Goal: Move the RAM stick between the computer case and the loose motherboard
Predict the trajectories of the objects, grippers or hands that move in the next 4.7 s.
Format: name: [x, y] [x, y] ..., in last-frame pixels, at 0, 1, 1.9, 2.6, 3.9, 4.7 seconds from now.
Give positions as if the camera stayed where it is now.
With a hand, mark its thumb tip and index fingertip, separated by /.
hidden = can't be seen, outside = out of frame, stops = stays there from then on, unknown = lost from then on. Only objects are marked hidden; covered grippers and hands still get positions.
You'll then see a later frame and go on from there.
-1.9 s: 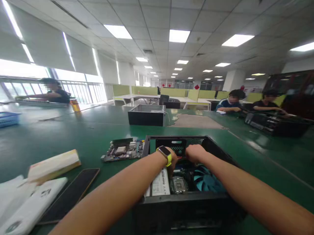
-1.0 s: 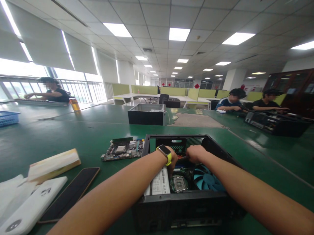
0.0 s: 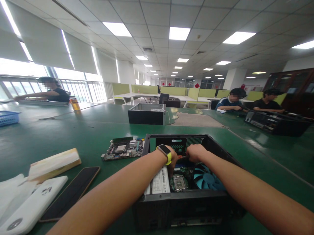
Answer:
black open computer case with teal fan: [189, 181] [189, 181] [189, 181] [217, 148] [232, 136] [232, 136]
bare motherboard with silver CPU: [124, 148] [124, 148] [124, 148] [141, 158] [169, 184] [170, 185]
left hand: [171, 178]/[170, 170] [166, 179]/[168, 171] [131, 154]/[129, 146] [147, 166]/[147, 164] [158, 169]/[158, 162] [158, 170]/[159, 162]
right hand: [192, 159]/[190, 157] [192, 160]/[189, 157] outside/[114, 234] [180, 156]/[179, 154] [182, 169]/[179, 164] [180, 168]/[178, 164]

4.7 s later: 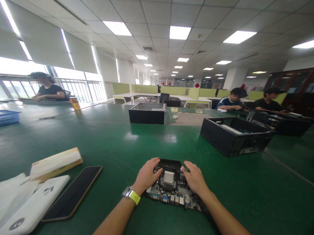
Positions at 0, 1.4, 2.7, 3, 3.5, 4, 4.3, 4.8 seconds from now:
black open computer case with teal fan: [235, 135] [235, 135] [235, 135] [234, 134] [235, 135] [232, 148] [219, 177] [182, 191]
bare motherboard with silver CPU: [173, 184] [173, 184] [177, 183] [162, 165] [126, 145] [122, 146] stops
green RAM stick: [185, 166] [184, 166] hidden [232, 130] [228, 127] [220, 146] [175, 198] hidden
left hand: [161, 169]/[161, 161] [161, 168]/[161, 160] [193, 211]/[193, 197] [172, 181]/[174, 174] [134, 152]/[135, 147] [177, 144]/[178, 141] [196, 161]/[195, 165] [168, 170]/[171, 174]

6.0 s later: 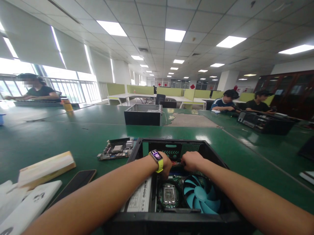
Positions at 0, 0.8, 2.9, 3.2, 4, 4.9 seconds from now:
black open computer case with teal fan: [177, 191] [177, 191] [189, 180] [212, 151] [224, 136] [224, 136]
bare motherboard with silver CPU: [118, 149] [118, 149] [122, 149] [124, 151] [178, 186] [175, 187]
green RAM stick: hidden hidden hidden hidden [193, 158] [187, 167]
left hand: [162, 182]/[163, 177] [161, 182]/[162, 176] [126, 160]/[122, 154] [129, 162]/[124, 155] [189, 211]/[180, 201] [164, 176]/[163, 167]
right hand: [187, 168]/[185, 166] [187, 168]/[185, 165] [130, 233]/[126, 215] [172, 174]/[169, 165] [190, 164]/[185, 163] [185, 169]/[182, 164]

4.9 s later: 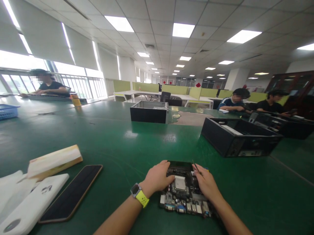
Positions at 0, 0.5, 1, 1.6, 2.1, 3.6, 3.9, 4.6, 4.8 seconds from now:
black open computer case with teal fan: [238, 136] [238, 136] [238, 136] [238, 136] [238, 136] [240, 135] [239, 136] [226, 166] [213, 184]
bare motherboard with silver CPU: [184, 189] [184, 188] [184, 189] [184, 188] [186, 188] [135, 151] [135, 150] [132, 148] [132, 148]
green RAM stick: [197, 168] [199, 169] [198, 168] [198, 168] [199, 169] [230, 127] [229, 131] [191, 178] [204, 205]
left hand: [173, 176]/[171, 166] [173, 176]/[170, 168] [173, 175]/[169, 159] [173, 176]/[171, 162] [192, 193]/[188, 180] [141, 157]/[141, 154] [140, 157]/[141, 154] [195, 158]/[200, 154] [186, 181]/[189, 186]
right hand: [195, 170]/[191, 164] [195, 169]/[190, 165] [195, 168]/[193, 161] [194, 169]/[191, 162] [195, 169]/[192, 162] [226, 128]/[232, 133] [225, 131]/[231, 132] [191, 181]/[195, 172] [200, 217]/[204, 214]

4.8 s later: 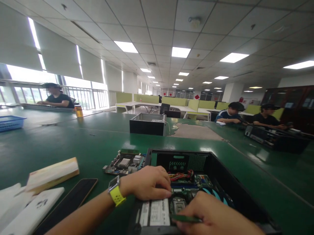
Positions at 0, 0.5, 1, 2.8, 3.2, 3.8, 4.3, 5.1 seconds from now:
black open computer case with teal fan: [196, 198] [184, 204] [184, 204] [184, 204] [202, 186] [228, 160] [236, 154] [236, 154]
bare motherboard with silver CPU: [126, 163] [126, 163] [126, 163] [126, 163] [123, 164] [127, 164] [163, 192] [167, 201]
green RAM stick: [186, 219] hidden hidden hidden hidden [192, 167] [200, 171] [184, 177]
left hand: [172, 195]/[175, 200] [179, 202]/[174, 195] [176, 205]/[170, 197] [132, 164]/[130, 155] [129, 170]/[128, 168] [130, 169]/[128, 167] [167, 210]/[163, 196] [158, 180]/[157, 171]
right hand: [180, 229]/[187, 228] [190, 188]/[189, 181] [193, 183]/[191, 180] outside unknown

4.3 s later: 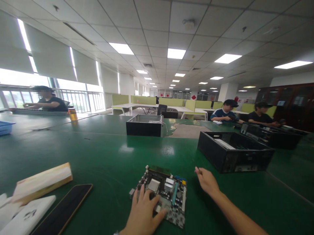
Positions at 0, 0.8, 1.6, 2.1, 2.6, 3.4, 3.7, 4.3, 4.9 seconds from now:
black open computer case with teal fan: [234, 151] [234, 151] [234, 151] [234, 151] [234, 151] [233, 151] [226, 168] outside outside
bare motherboard with silver CPU: [161, 194] [166, 204] [166, 203] [166, 200] [138, 168] [128, 165] stops
green RAM stick: [199, 170] [183, 177] [184, 178] [198, 178] [200, 172] [224, 145] [211, 163] [214, 212] [222, 221]
left hand: [165, 212]/[162, 199] [156, 182]/[155, 173] [161, 187]/[159, 178] outside/[184, 233] [145, 178]/[148, 180] [152, 196]/[154, 189] [156, 202]/[158, 190] outside/[182, 227] outside/[161, 231]
right hand: [198, 168]/[196, 174] [179, 176]/[175, 177] [179, 175]/[176, 184] [189, 173]/[182, 180] [196, 167]/[193, 171] [222, 146]/[224, 148] [209, 164]/[209, 165] [211, 214]/[200, 211] [236, 219]/[241, 232]

